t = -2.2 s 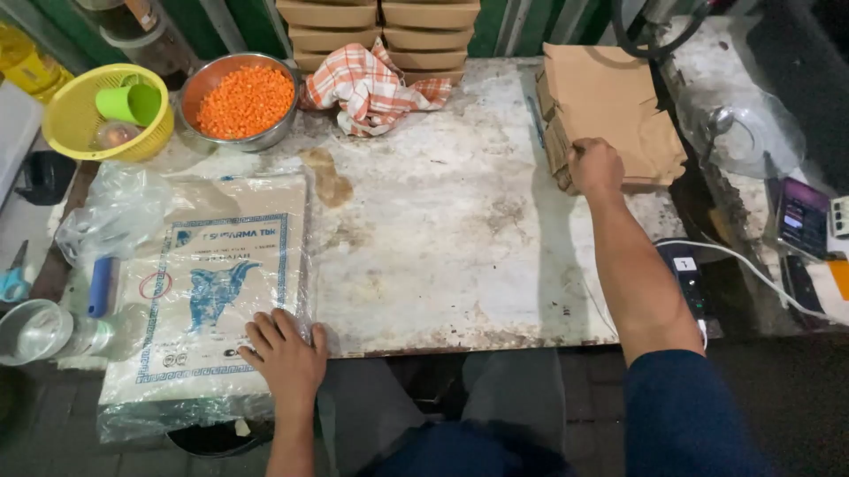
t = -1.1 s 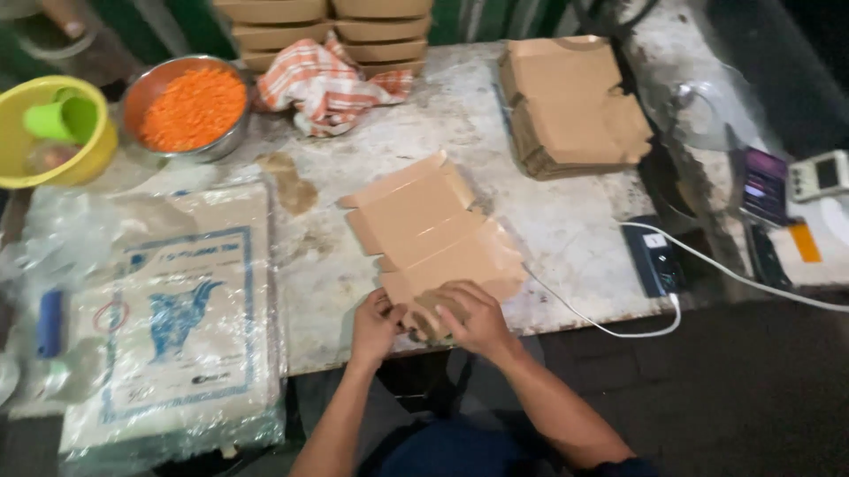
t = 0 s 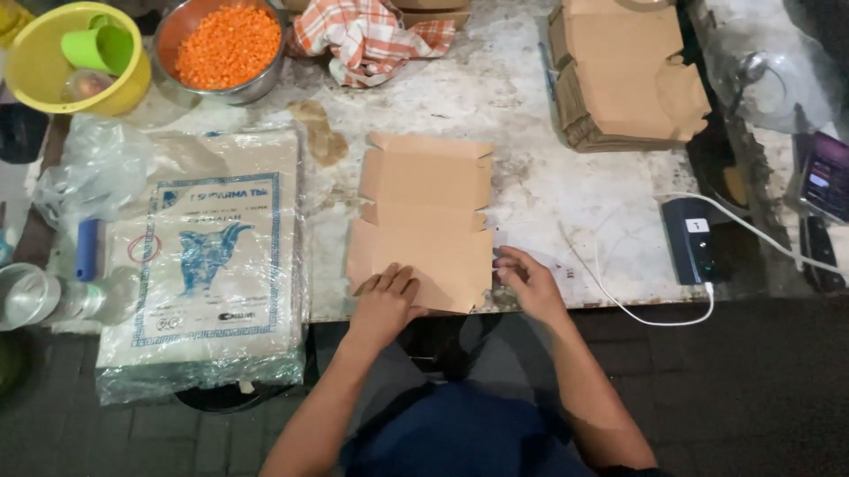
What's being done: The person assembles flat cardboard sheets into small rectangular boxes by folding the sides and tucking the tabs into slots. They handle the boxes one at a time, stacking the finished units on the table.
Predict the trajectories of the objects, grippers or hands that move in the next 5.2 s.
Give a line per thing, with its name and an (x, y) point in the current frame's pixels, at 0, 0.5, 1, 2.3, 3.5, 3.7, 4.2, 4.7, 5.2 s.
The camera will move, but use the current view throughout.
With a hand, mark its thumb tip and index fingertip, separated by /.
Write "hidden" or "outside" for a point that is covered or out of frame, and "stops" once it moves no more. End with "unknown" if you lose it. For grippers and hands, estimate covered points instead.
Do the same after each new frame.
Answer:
smartphone with purple screen: (825, 176) (825, 176) (836, 167) outside outside stops
left hand: (423, 313)/(411, 285) (430, 312)/(418, 284) (430, 314)/(420, 284) (429, 311)/(418, 282) (428, 310)/(419, 282) (430, 311)/(420, 283) (425, 303)/(425, 286) (441, 313)/(434, 293) (416, 281)/(424, 277)
right hand: (501, 270)/(502, 249) (816, 207)/outside (793, 191)/outside outside outside outside (517, 293)/(529, 266) (497, 268)/(502, 250) (519, 261)/(509, 254)

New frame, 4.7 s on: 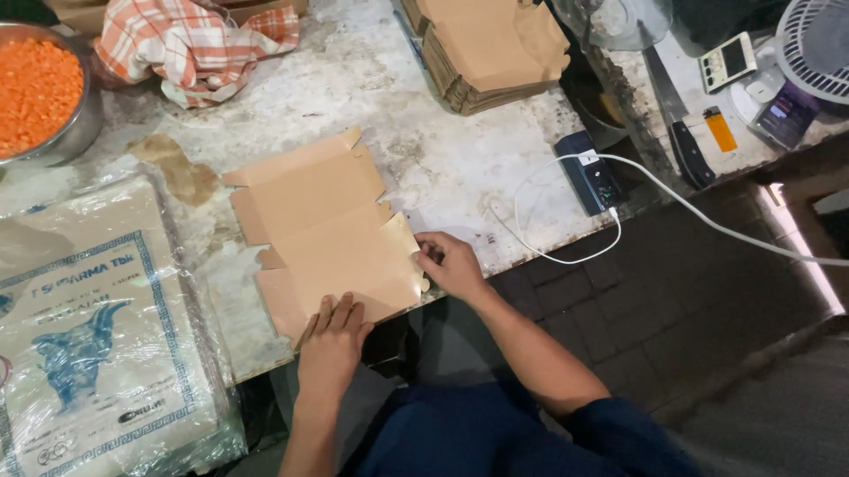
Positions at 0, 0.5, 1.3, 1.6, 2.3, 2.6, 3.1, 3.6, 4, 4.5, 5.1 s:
white digital timer: (727, 61) (727, 61) (727, 61) (727, 61) (727, 61) (727, 61) (701, 150) (674, 242) (431, 351) (410, 371) (423, 370)
left hand: (375, 322)/(362, 304) (332, 303)/(340, 296) (366, 333)/(370, 327) (399, 332)/(379, 318) (391, 318)/(383, 310) (395, 316)/(384, 309) (395, 325)/(386, 313) (409, 330)/(391, 303) (464, 380)/(401, 312) (422, 402)/(400, 330) (437, 402)/(415, 329)
right hand: (418, 257)/(417, 237) (437, 244)/(426, 239) (416, 249)/(409, 251) (400, 250)/(394, 252) (492, 275)/(475, 257) (766, 119)/(774, 119) unknown

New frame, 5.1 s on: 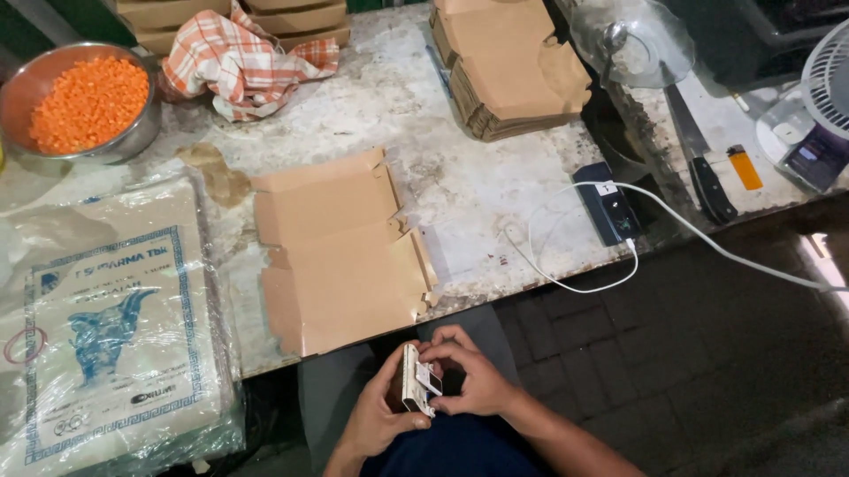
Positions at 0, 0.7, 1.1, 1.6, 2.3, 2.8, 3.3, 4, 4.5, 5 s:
white digital timer: (418, 380) (427, 356) (614, 288) (743, 106) (727, 105) (727, 105) hidden hidden hidden hidden
left hand: (429, 414)/(416, 342) (446, 383)/(413, 320) (419, 400)/(396, 349) (371, 418)/(369, 404) (356, 421)/(359, 412) (379, 434)/(382, 420) (398, 401)/(390, 389) (408, 360)/(398, 354) (404, 356)/(398, 337) (384, 386)/(382, 369)
right hand: (431, 399)/(421, 360) (445, 393)/(422, 334) (622, 304)/(620, 273) (748, 111)/(765, 94) unknown

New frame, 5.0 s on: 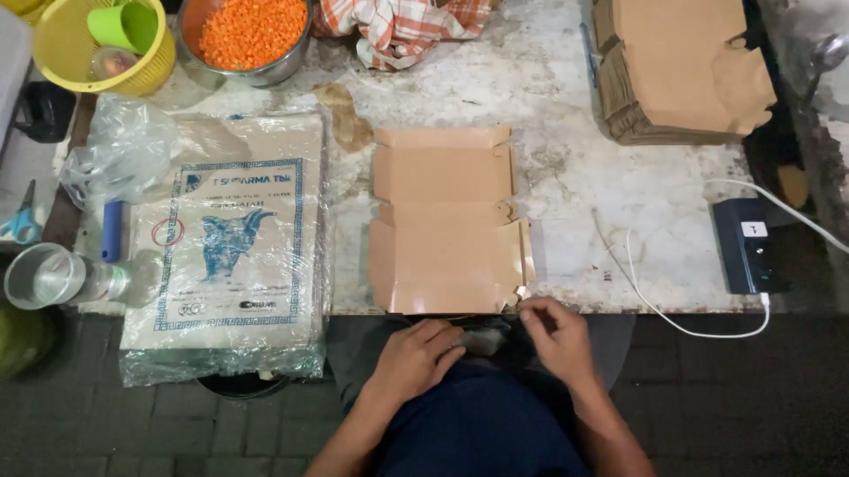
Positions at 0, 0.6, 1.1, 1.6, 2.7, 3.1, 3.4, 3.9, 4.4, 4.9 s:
brown cardboard box sheet: (446, 220) (448, 212) (435, 137) (438, 136) (475, 180) (471, 183) (474, 186) stops
left hand: (464, 347)/(464, 330) (476, 309)/(465, 276) (451, 221)/(453, 216) (459, 247)/(451, 223) (411, 263)/(415, 263) (409, 261)/(408, 259) (408, 248)/(417, 242) (411, 248)/(385, 244) (421, 238)/(409, 229) (417, 239)/(417, 237)
right hand: (524, 313)/(519, 306) (514, 246)/(521, 218) (497, 184)/(487, 168) (486, 204)/(475, 196) (440, 237)/(441, 217) (436, 244)/(431, 214) (437, 234)/(435, 224) (439, 226)/(433, 221) (440, 223)/(434, 216) (437, 228)/(434, 226)

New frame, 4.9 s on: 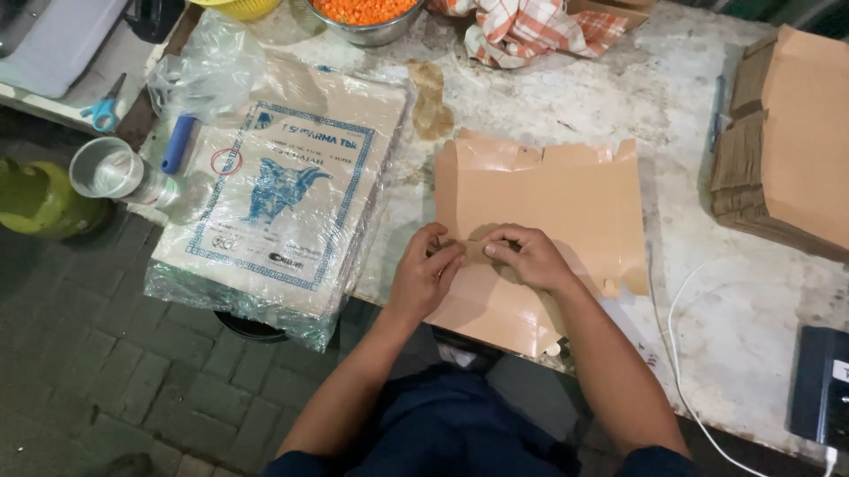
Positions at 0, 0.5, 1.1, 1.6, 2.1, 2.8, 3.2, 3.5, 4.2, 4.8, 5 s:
brown cardboard box sheet: (541, 220) (541, 220) (541, 222) (540, 222) (544, 222) (543, 218) (555, 193) (585, 202) (603, 202) (580, 203) (591, 188)
left hand: (460, 254)/(461, 252) (462, 251)/(461, 251) (463, 252)/(457, 253) (463, 255)/(449, 255) (459, 266)/(447, 243) (449, 229)/(431, 207) (452, 216)/(443, 187) (479, 243)/(475, 224) (506, 270)/(517, 250) (498, 243)/(503, 224) (516, 277)/(512, 236)
right hand: (484, 249)/(481, 245) (483, 255)/(478, 249) (484, 256)/(479, 256) (482, 261)/(478, 260) (480, 267)/(476, 263) (483, 283)/(478, 279) (551, 263)/(543, 258) (526, 260)/(522, 223) (527, 246)/(532, 219) (530, 240)/(523, 231) (541, 260)/(544, 253)

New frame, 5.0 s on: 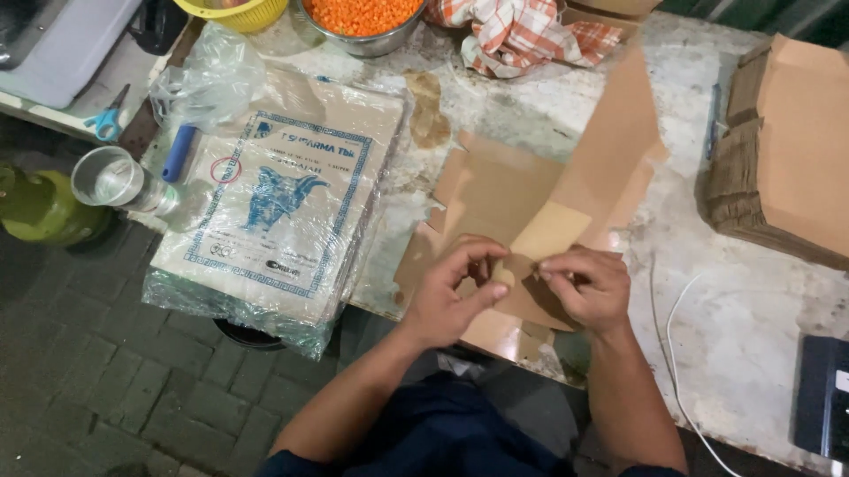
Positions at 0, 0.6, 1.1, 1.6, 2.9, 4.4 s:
brown cardboard box sheet: (584, 199) (550, 187) (548, 193) (550, 199) (554, 224) (533, 212)
left hand: (510, 288)/(506, 247) (508, 245)/(507, 232) (495, 237)/(489, 224) (503, 243)/(494, 227) (477, 255)/(475, 239) (520, 284)/(532, 263)
right hand: (536, 271)/(539, 264) (525, 246)/(533, 222) (498, 253)/(506, 246) (498, 258)/(503, 250) (495, 246)/(502, 233) (513, 269)/(508, 253)

